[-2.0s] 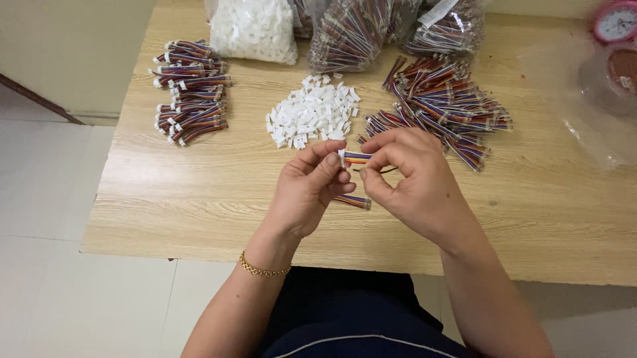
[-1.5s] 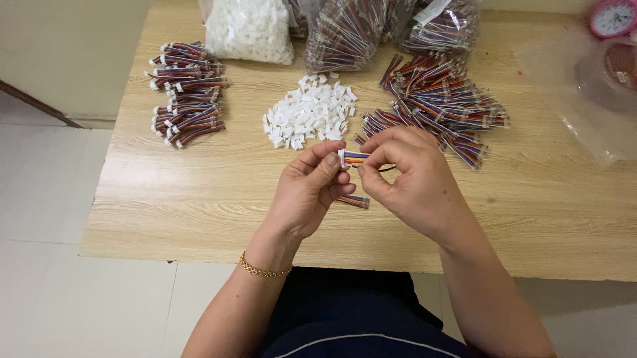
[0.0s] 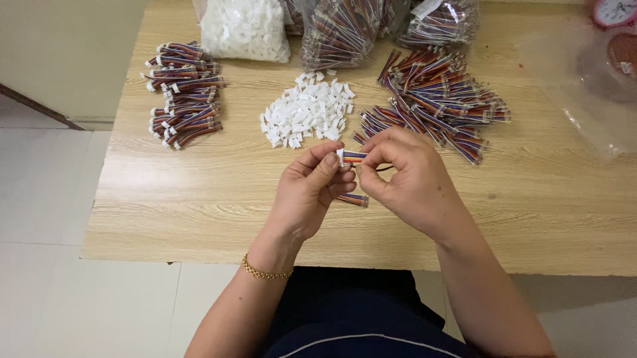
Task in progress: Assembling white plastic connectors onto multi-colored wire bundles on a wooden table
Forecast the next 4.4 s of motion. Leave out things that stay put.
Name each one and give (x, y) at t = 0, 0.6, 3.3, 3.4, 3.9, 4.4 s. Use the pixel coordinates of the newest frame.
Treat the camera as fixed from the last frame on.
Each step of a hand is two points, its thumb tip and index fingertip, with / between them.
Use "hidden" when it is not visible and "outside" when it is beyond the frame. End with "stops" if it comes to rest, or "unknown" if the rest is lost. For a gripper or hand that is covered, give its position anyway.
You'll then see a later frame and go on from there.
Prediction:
multi-colored wire bundle with white connector: (362, 159) (362, 158) (355, 199) stops
multi-colored wire bundle: hidden hidden (499, 128) (490, 133) (400, 178) (384, 180)
left hand: (333, 157)/(341, 146) (338, 156)/(339, 145) (325, 214)/(328, 202) (347, 211)/(353, 201) (385, 190)/(391, 183) (380, 187)/(387, 190)
right hand: (363, 162)/(366, 173) (361, 158)/(362, 167) (513, 137)/(516, 129) (509, 135)/(510, 126) (413, 175)/(416, 144) (395, 172)/(402, 140)

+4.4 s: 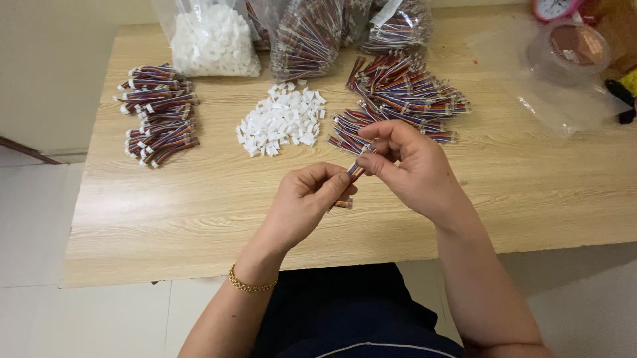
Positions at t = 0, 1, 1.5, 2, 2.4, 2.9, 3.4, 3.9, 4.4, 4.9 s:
multi-colored wire bundle: (355, 170) (349, 184) (355, 170) (355, 181) (346, 190) (344, 188) (349, 174) (346, 176) (339, 192) (356, 190)
left hand: (352, 177)/(360, 179) (351, 184)/(354, 185) (349, 180)/(355, 182) (338, 184)/(342, 186) (337, 190)/(340, 192) (341, 183)/(344, 190) (346, 167)/(345, 164) (339, 165)/(342, 166) (332, 185)/(336, 183) (277, 163)/(272, 151)
right hand: (364, 161)/(367, 131) (356, 164)/(351, 135) (365, 155)/(370, 122) (370, 176)/(366, 166) (351, 184)/(355, 190) (346, 187)/(349, 191) (341, 169)/(343, 175) (343, 175)/(344, 179) (337, 192)/(336, 194) (349, 191)/(349, 194)

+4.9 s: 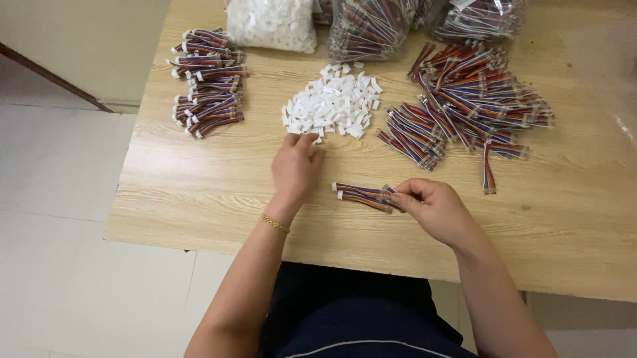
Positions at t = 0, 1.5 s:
left hand: (318, 153)/(315, 139) (357, 190)/(359, 183)

